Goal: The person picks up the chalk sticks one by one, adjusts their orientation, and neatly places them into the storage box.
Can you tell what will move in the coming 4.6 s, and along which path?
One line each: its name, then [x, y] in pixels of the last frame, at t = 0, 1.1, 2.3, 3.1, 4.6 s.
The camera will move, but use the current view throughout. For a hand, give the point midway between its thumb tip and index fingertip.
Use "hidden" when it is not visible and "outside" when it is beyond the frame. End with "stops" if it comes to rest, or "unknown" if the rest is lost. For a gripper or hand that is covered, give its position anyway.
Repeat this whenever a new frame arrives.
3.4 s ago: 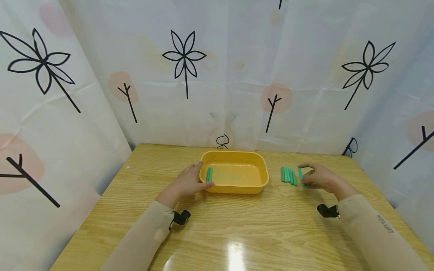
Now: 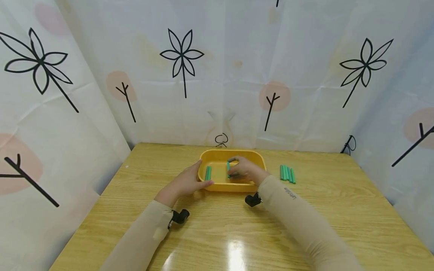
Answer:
green chalk stick: [229, 169] [213, 173] stops
right hand: [226, 167] [226, 167] [249, 158] [273, 158] [293, 169]

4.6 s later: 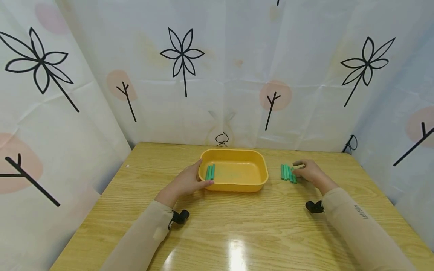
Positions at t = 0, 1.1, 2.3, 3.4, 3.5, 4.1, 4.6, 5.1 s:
green chalk stick: [294, 176] [295, 176] [298, 171] [275, 151] [272, 151] [250, 153] [235, 158] [226, 165]
right hand: [293, 168] [294, 173] [296, 167] [274, 146] [271, 146] [249, 149] [233, 154] [225, 162]

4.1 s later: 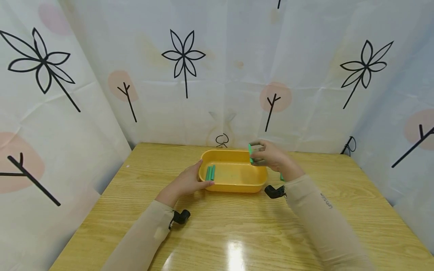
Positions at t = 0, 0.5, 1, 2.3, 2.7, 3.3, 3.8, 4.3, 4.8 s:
green chalk stick: [251, 154] [236, 159] [227, 165] [216, 173] stops
right hand: [249, 150] [234, 155] [225, 162] [221, 168] [225, 165] [237, 158] [250, 153] [266, 154] [280, 156]

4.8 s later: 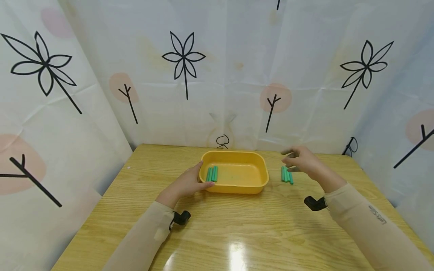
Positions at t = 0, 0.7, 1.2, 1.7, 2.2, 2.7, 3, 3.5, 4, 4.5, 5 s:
green chalk stick: [291, 177] [291, 177] [291, 177] [291, 177] [290, 176] [293, 178] [295, 179] [294, 174] [292, 165] [279, 155] [262, 151]
right hand: [281, 157] [289, 165] [293, 168] [293, 172] [291, 173] [292, 175] [293, 176] [293, 171] [292, 160] [278, 150] [260, 146]

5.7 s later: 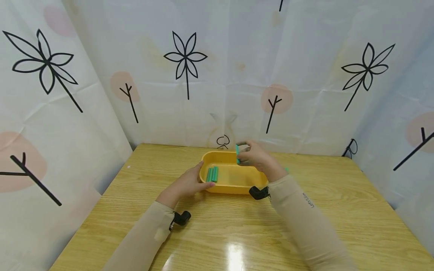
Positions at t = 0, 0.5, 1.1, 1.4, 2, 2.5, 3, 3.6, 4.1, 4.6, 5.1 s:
green chalk stick: [238, 154] [230, 162] [226, 169] [226, 171] [219, 174] stops
right hand: [235, 150] [228, 158] [224, 167] [223, 169] [224, 167] [228, 163] [235, 159] [251, 153] [269, 152] [283, 155] [288, 160]

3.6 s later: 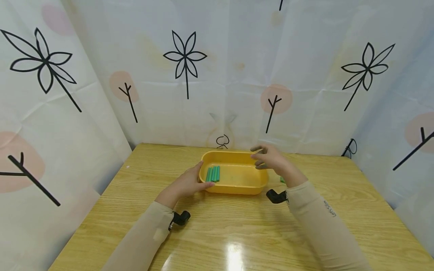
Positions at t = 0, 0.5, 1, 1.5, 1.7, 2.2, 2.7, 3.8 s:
right hand: [250, 153] [269, 152] [282, 155] [288, 160] [289, 163] [290, 169] [288, 171] [291, 173]

